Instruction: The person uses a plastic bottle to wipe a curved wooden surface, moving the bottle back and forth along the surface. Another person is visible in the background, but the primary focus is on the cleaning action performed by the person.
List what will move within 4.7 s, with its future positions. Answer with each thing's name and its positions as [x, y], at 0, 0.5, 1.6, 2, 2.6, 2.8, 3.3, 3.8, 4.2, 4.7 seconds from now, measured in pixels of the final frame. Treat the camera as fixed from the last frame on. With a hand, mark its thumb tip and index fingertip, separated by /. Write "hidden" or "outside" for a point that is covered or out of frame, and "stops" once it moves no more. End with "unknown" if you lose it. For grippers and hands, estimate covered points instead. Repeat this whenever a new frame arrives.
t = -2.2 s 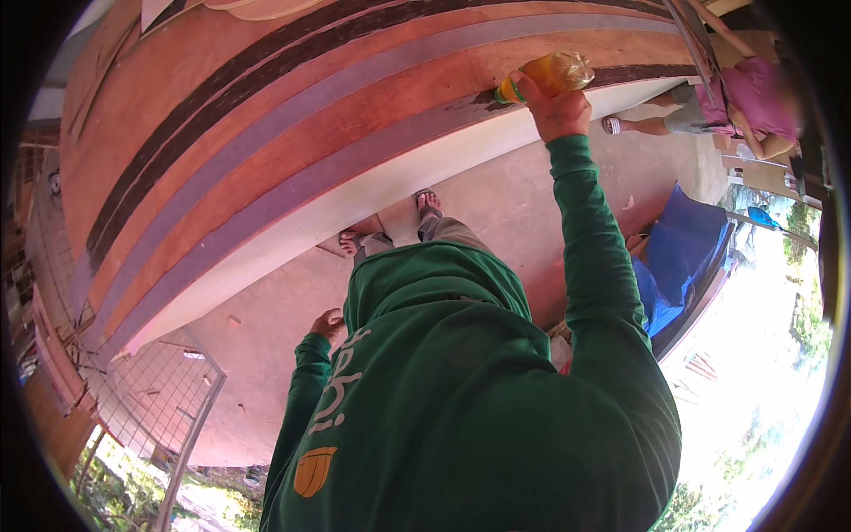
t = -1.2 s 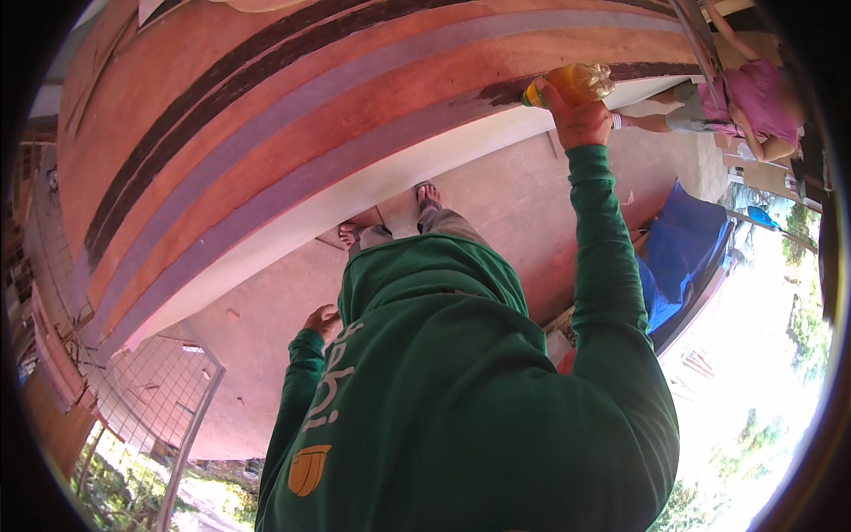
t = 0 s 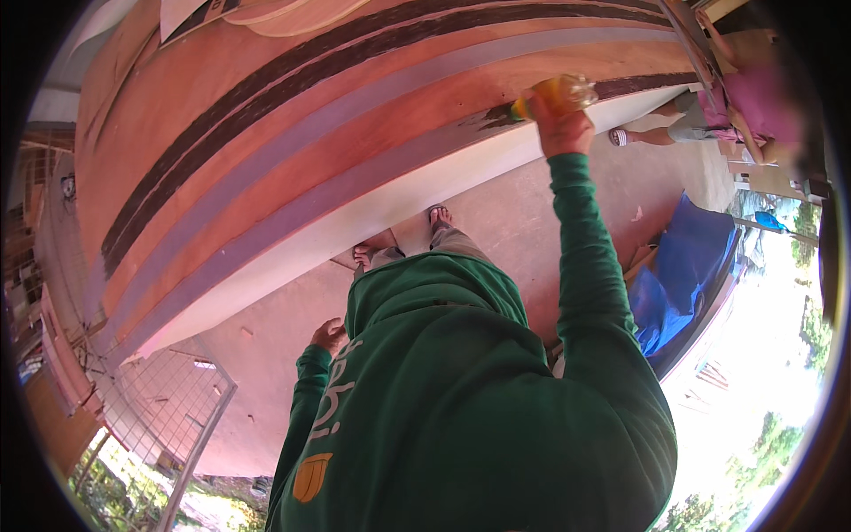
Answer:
plastic bottle of amber liquid with green cap: [556, 97] [540, 96] [466, 118] [408, 150] [442, 140] [528, 118] [499, 120] [545, 114] [546, 113] [528, 118]
left hand: [347, 330]/[341, 319] [338, 332]/[330, 326] [328, 335]/[323, 331] [328, 337]/[325, 332] [319, 339]/[318, 332] [320, 333]/[319, 323] [326, 340]/[325, 331] stops
right hand: [522, 100]/[535, 95] [507, 95]/[522, 93] [437, 121]/[465, 113] [378, 162]/[402, 144] [415, 148]/[449, 124] [488, 121]/[511, 113] [463, 130]/[490, 114] [512, 115]/[532, 110] [512, 116]/[533, 113] [499, 120]/[520, 112]

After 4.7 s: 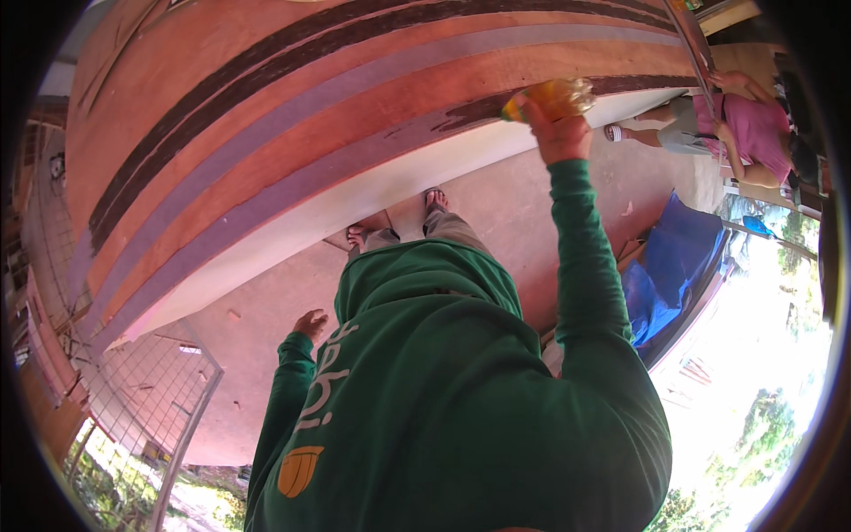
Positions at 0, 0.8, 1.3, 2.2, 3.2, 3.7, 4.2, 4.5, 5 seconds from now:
plastic bottle of amber liquid with green cap: [549, 101] [536, 88] [460, 100] [502, 90] [472, 98] [502, 106] [438, 123] [452, 115] [421, 121]
right hand: [522, 100]/[541, 95] [501, 86]/[521, 94] [434, 102]/[463, 94] [472, 85]/[493, 92] [431, 101]/[457, 92] [467, 107]/[490, 105] [404, 133]/[433, 111] [416, 121]/[441, 107] [381, 135]/[413, 115]

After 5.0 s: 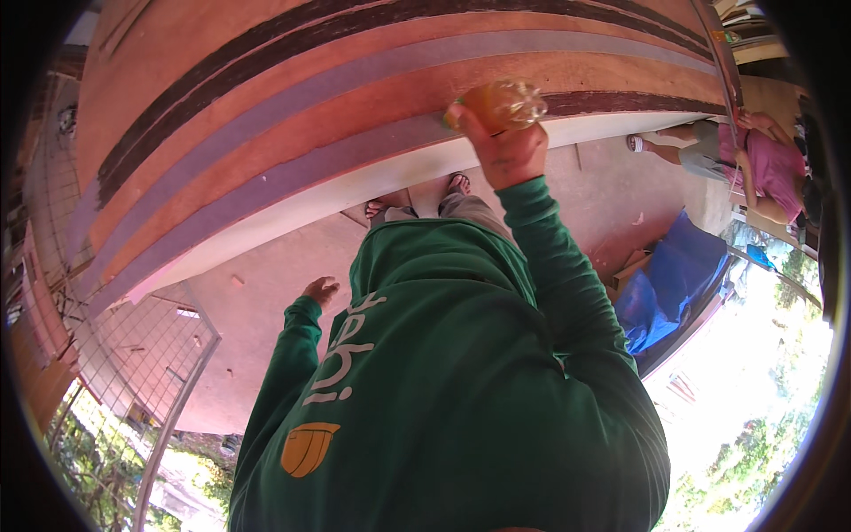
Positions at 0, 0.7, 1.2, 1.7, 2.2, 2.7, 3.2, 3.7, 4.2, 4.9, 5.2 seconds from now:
plastic bottle of amber liquid with green cap: [497, 106] [531, 96] [582, 109] [521, 113] [488, 117] [568, 104] [560, 103] [575, 81] [648, 111] [665, 105] [683, 106]
left hand: [336, 284]/[334, 278] [338, 287]/[335, 281] [337, 288]/[334, 279] [341, 287]/[339, 280] [344, 293]/[343, 284] [340, 293]/[338, 285] [346, 287]/[344, 277] [360, 285]/[357, 277] [359, 287]/[351, 278] [364, 274]/[360, 264] [377, 291]/[373, 280]
right hand: [458, 112]/[488, 98] [487, 93]/[511, 87] [551, 104]/[567, 103] [482, 120]/[509, 105] [451, 127]/[479, 100] [538, 103]/[561, 102] [530, 101]/[551, 91] [549, 83]/[566, 72] [631, 101]/[636, 106] [650, 96]/[660, 100] [674, 94]/[674, 101]

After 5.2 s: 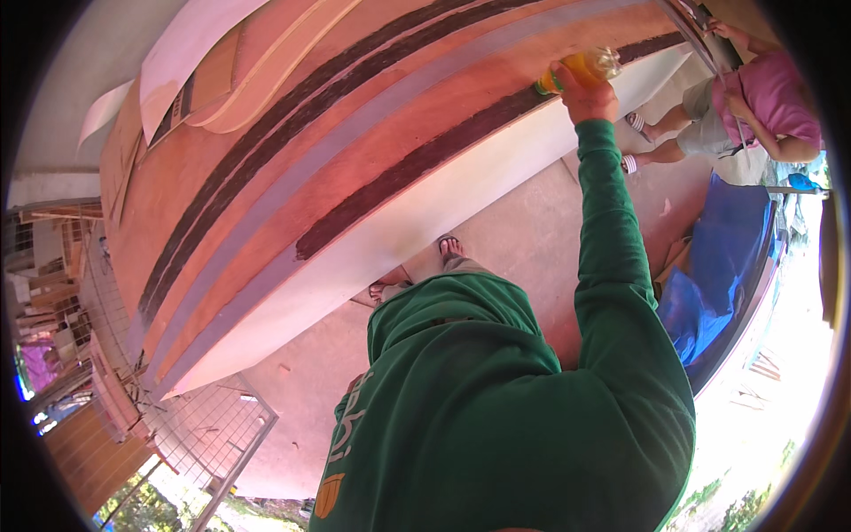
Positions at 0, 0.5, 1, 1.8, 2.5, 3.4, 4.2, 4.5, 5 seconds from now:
plastic bottle of amber liquid with green cap: [580, 72] [565, 67] [608, 88] [388, 314] [317, 409] [258, 308] [311, 228] [292, 238] [287, 237]
left hand: [373, 370]/[371, 360] [387, 356]/[382, 343] [396, 368]/[390, 356] [419, 415]/[410, 406] [413, 442]/[403, 435] [345, 418]/[346, 413] [273, 399]/[274, 396] [294, 399]/[296, 396] [288, 407]/[291, 406]
right hand: [554, 67]/[570, 72] [535, 72]/[553, 71] [608, 71]/[597, 75] [387, 290]/[376, 324] [313, 396]/[306, 408] [244, 304]/[258, 293] [285, 233]/[316, 215] [274, 247]/[295, 229] [268, 247]/[291, 230]

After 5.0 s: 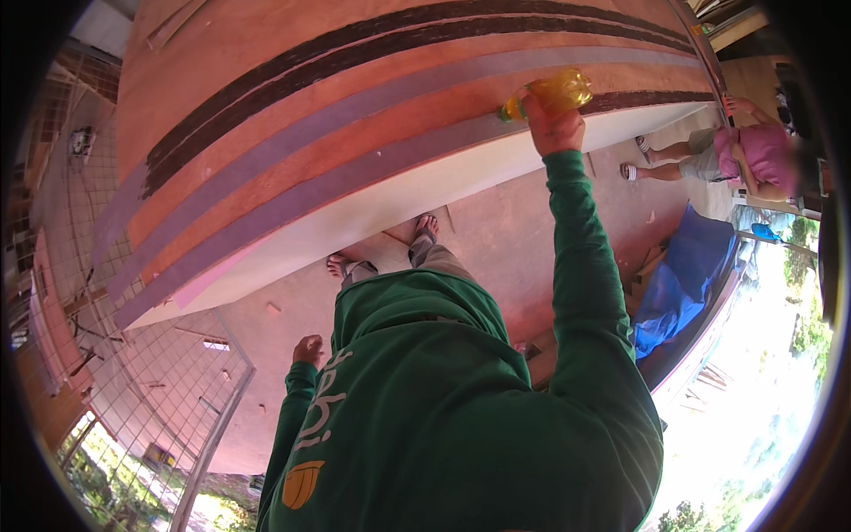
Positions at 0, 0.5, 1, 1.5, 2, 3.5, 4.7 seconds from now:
plastic bottle of amber liquid with green cap: [548, 96] [572, 98] [548, 104] [545, 107] [548, 98] [491, 124] [561, 114]
left hand: [320, 341]/[321, 340] [316, 331]/[316, 328] [307, 328]/[314, 330] [303, 331]/[305, 328] [302, 328]/[303, 324] [318, 340]/[317, 335] [311, 328]/[312, 324]
right hand: [525, 94]/[535, 94] [547, 92]/[559, 94] [515, 98]/[527, 98] [515, 104]/[527, 104] [520, 96]/[532, 95] [457, 130]/[473, 123] [529, 110]/[543, 109]

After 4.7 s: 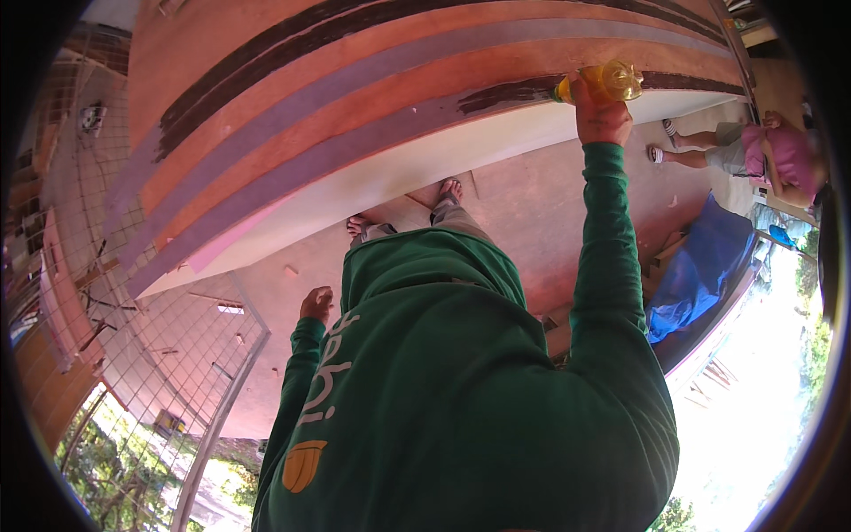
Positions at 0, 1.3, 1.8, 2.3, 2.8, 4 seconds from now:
plastic bottle of amber liquid with green cap: [600, 84] [573, 88] [550, 87] [588, 81] [606, 78] [616, 69]
right hand: [569, 77]/[581, 77] [533, 86]/[545, 86] [513, 87]/[524, 86] [560, 78]/[572, 77] [581, 72]/[590, 75] [589, 61]/[600, 67]

